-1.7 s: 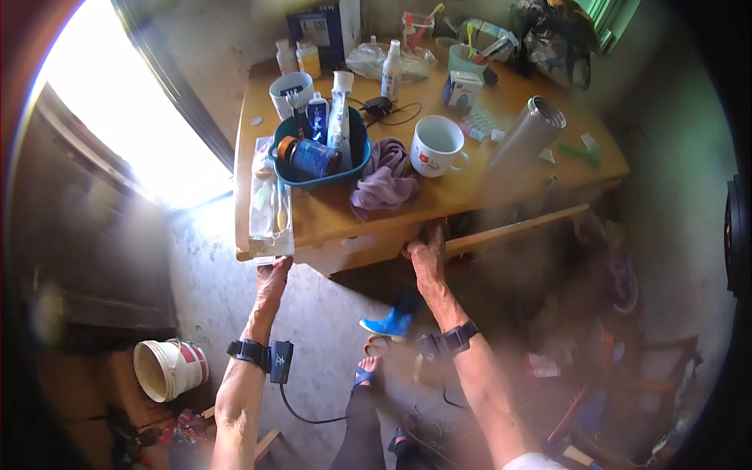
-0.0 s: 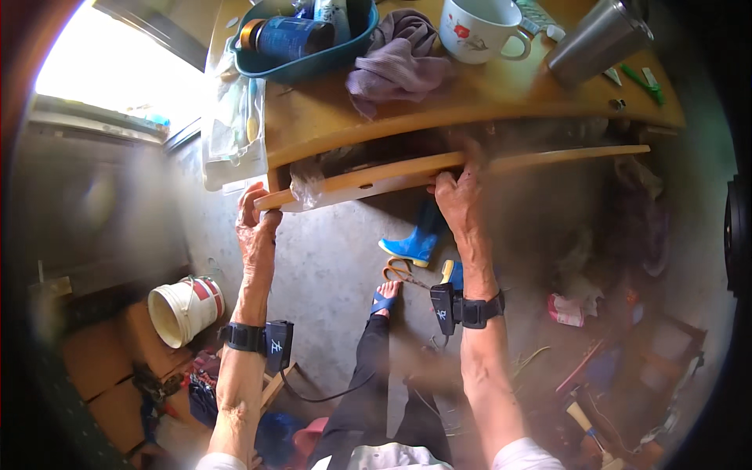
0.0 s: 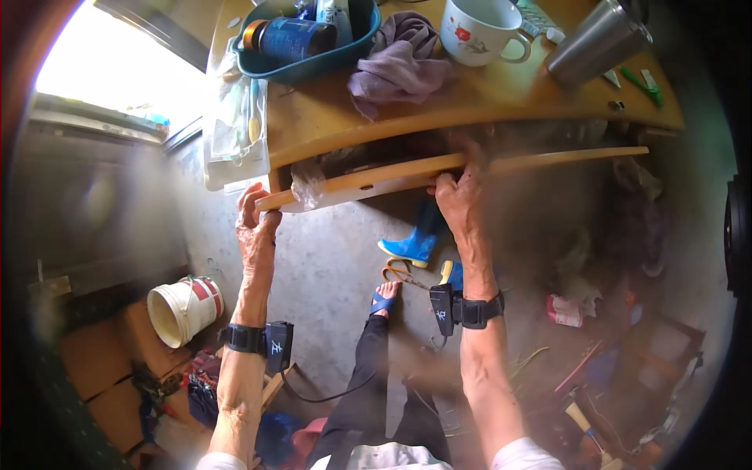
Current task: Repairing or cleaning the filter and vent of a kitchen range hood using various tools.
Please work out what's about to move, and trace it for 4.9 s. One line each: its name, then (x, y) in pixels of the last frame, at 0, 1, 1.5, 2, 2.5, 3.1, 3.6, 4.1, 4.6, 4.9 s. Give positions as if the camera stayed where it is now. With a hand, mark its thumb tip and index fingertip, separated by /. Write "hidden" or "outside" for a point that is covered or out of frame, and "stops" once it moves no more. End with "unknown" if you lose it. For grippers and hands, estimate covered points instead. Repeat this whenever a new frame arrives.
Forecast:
wooden drawer: (362, 182) (361, 178) (361, 181) (369, 190) (363, 227) (388, 212) (388, 212) (388, 212) hidden hidden
red and black screwdriver: hidden hidden hidden hidden (431, 202) (495, 209) (609, 399) outside outside outside
left hand: (275, 213)/(270, 196) (274, 209)/(267, 193) (275, 213)/(267, 196) (284, 225)/(277, 205) (300, 274)/(287, 251) (313, 316)/(314, 298) (358, 313)/(362, 308) (455, 371)/(452, 364) (511, 423)/(509, 424) (515, 441)/(515, 441)
right hand: (452, 172)/(459, 140) (448, 173)/(468, 136) (462, 166)/(486, 117) (473, 187)/(464, 164) (439, 209)/(439, 198) (540, 235)/(527, 231) (603, 428)/(602, 411) outside outside outside

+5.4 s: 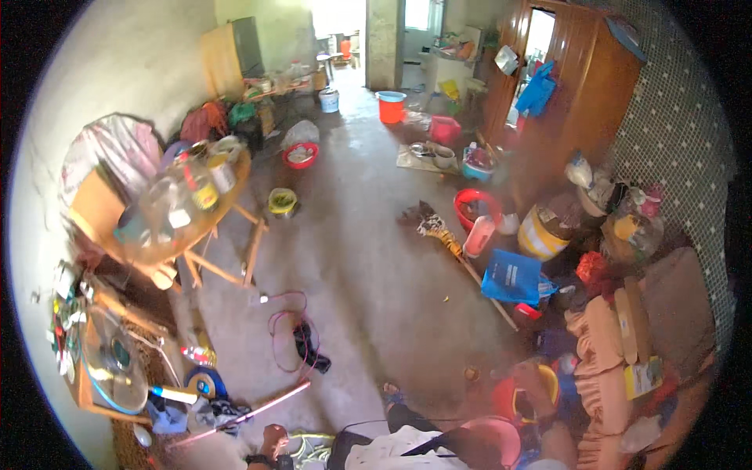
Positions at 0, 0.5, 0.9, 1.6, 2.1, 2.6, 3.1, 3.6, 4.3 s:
red and black screwdriver: hidden hidden hidden hidden hidden (377, 70) (378, 59) (350, 50) (343, 39)
left hand: (282, 431)/(283, 432) (278, 353)/(278, 358) (308, 230)/(306, 234) (318, 140)/(317, 142) (329, 102)/(328, 104) (313, 111)/(313, 114) (330, 80)/(329, 82) (322, 77)/(322, 78) (328, 59)/(328, 61)
right hand: (506, 369)/(506, 372) (471, 269)/(473, 275) (501, 241)/(503, 243) (411, 108)/(414, 110) (407, 83)/(409, 85) (377, 69)/(379, 71) (380, 58)/(381, 59) (353, 49)/(353, 50) (345, 38)/(346, 39)

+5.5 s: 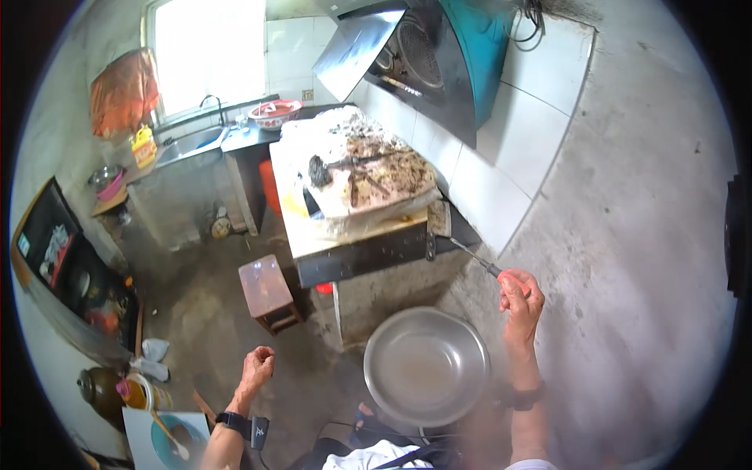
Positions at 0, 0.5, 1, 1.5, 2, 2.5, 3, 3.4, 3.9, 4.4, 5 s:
red and black screwdriver: (488, 266) (439, 135) (441, 108) (443, 98) (435, 92) (448, 96) (434, 88) (437, 90) (433, 78) (436, 78) (439, 126)
left hand: (269, 358)/(272, 355) (268, 242)/(269, 236) (286, 213)/(289, 206) (293, 209)/(293, 202) (295, 207)/(295, 203) (295, 206)/(295, 202) (294, 207)/(294, 203) (294, 206)/(294, 202) (295, 206)/(295, 202) (294, 205)/(294, 202) (283, 197)/(285, 193)
right hand: (507, 277)/(506, 272) (450, 148)/(450, 146) (443, 116)/(444, 119) (444, 103)/(447, 104) (434, 97)/(432, 100) (437, 103)/(450, 104) (430, 88)/(432, 90) (431, 94)/(432, 98) (430, 83)/(429, 90) (429, 86)/(430, 92) (426, 134)/(435, 134)

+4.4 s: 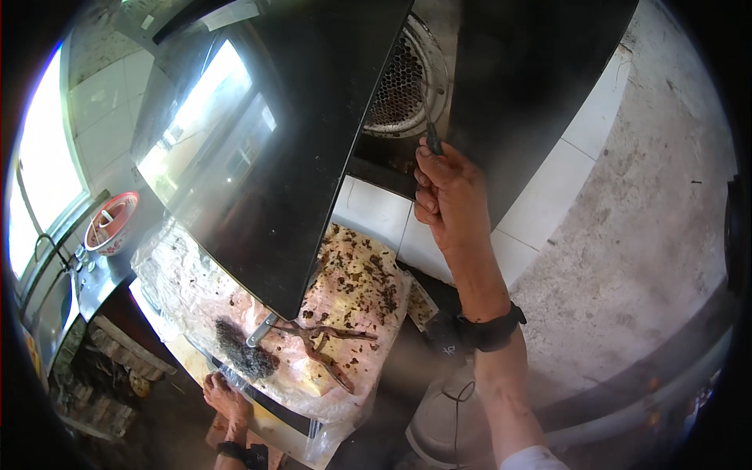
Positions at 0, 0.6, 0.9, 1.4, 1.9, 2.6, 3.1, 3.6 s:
red and black screwdriver: (431, 133) (446, 226) (414, 251) (416, 242) (437, 175) (441, 168) (438, 169) (441, 163)
rusty needle-nose pliers: (310, 335) (310, 335) (310, 335) (317, 334) (320, 334) (319, 317) (322, 320) (316, 314)
left hand: (227, 381)/(222, 375) (206, 381)/(203, 372) (237, 349)/(237, 337) (322, 364)/(300, 335) (317, 359)/(292, 329) (306, 336)/(307, 326) (305, 343)/(304, 329) (203, 361)/(197, 349)
right hand: (425, 155)/(419, 164) (430, 250)/(433, 236) (412, 272)/(410, 262) (411, 265)/(408, 252) (428, 191)/(424, 183) (429, 190)/(433, 176) (426, 188)/(429, 174) (430, 183)/(436, 169)

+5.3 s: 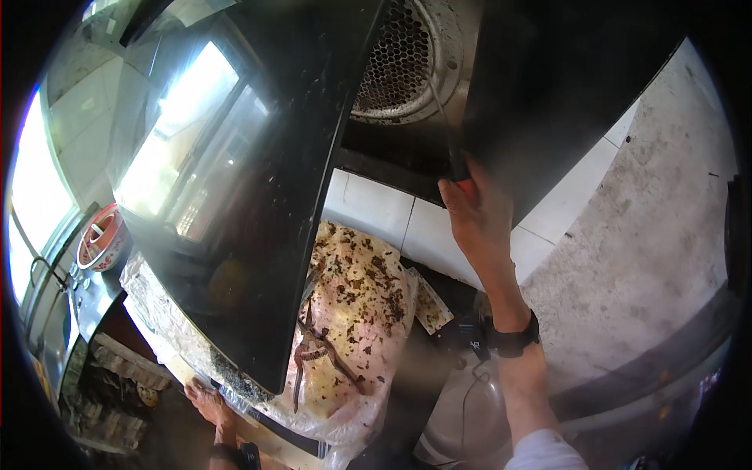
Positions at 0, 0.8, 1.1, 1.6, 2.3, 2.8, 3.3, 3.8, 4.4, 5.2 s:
red and black screwdriver: (455, 153) (444, 161) (447, 159) (449, 157) (453, 141) (441, 136) (420, 228) (430, 232) (367, 272) (438, 172)
rusty needle-nose pliers: (311, 341) (311, 341) (311, 341) (311, 341) (311, 341) (311, 341) (311, 341) (324, 355) (337, 307) (363, 172)
left hand: (207, 389)/(194, 379) (205, 387)/(196, 378) (207, 388)/(195, 378) (203, 389)/(189, 379) (209, 389)/(196, 379) (210, 388)/(198, 377) (230, 390)/(219, 374) (308, 379)/(302, 370) (364, 350)/(356, 335) (378, 186)/(380, 187)
right hand: (438, 189)/(446, 165) (433, 189)/(440, 170) (437, 192)/(445, 169) (440, 181)/(447, 158) (409, 109)/(417, 105) (398, 118)/(398, 116) (409, 245)/(403, 215) (429, 242)/(413, 215) (367, 282)/(360, 257) (430, 179)/(432, 157)

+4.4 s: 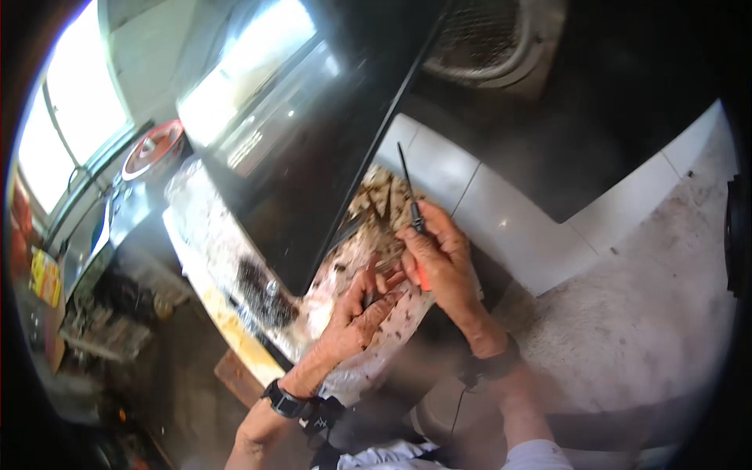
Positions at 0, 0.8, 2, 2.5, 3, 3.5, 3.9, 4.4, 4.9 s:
red and black screwdriver: (417, 220) (512, 137) (524, 128) (525, 129) (508, 126) (491, 151) (500, 143) (512, 127) (513, 128)
rusty needle-nose pliers: (383, 237) (438, 115) (460, 102) (473, 114) (453, 110) (431, 134) (422, 125) (443, 117) (439, 121)
left hand: (391, 300)/(388, 283) (451, 131)/(452, 136) (467, 122)/(460, 133) (476, 128)/(472, 143) (477, 127)/(475, 132) (432, 160)/(439, 149) (427, 147)/(427, 154) (452, 139)/(451, 135) (451, 142)/(449, 141)
right hand: (415, 229)/(414, 204) (504, 140)/(509, 121) (512, 141)/(519, 123) (512, 137)/(514, 118) (508, 140)/(508, 118) (487, 169)/(488, 146) (490, 157)/(494, 137) (498, 140)/(506, 120) (497, 146)/(507, 121)

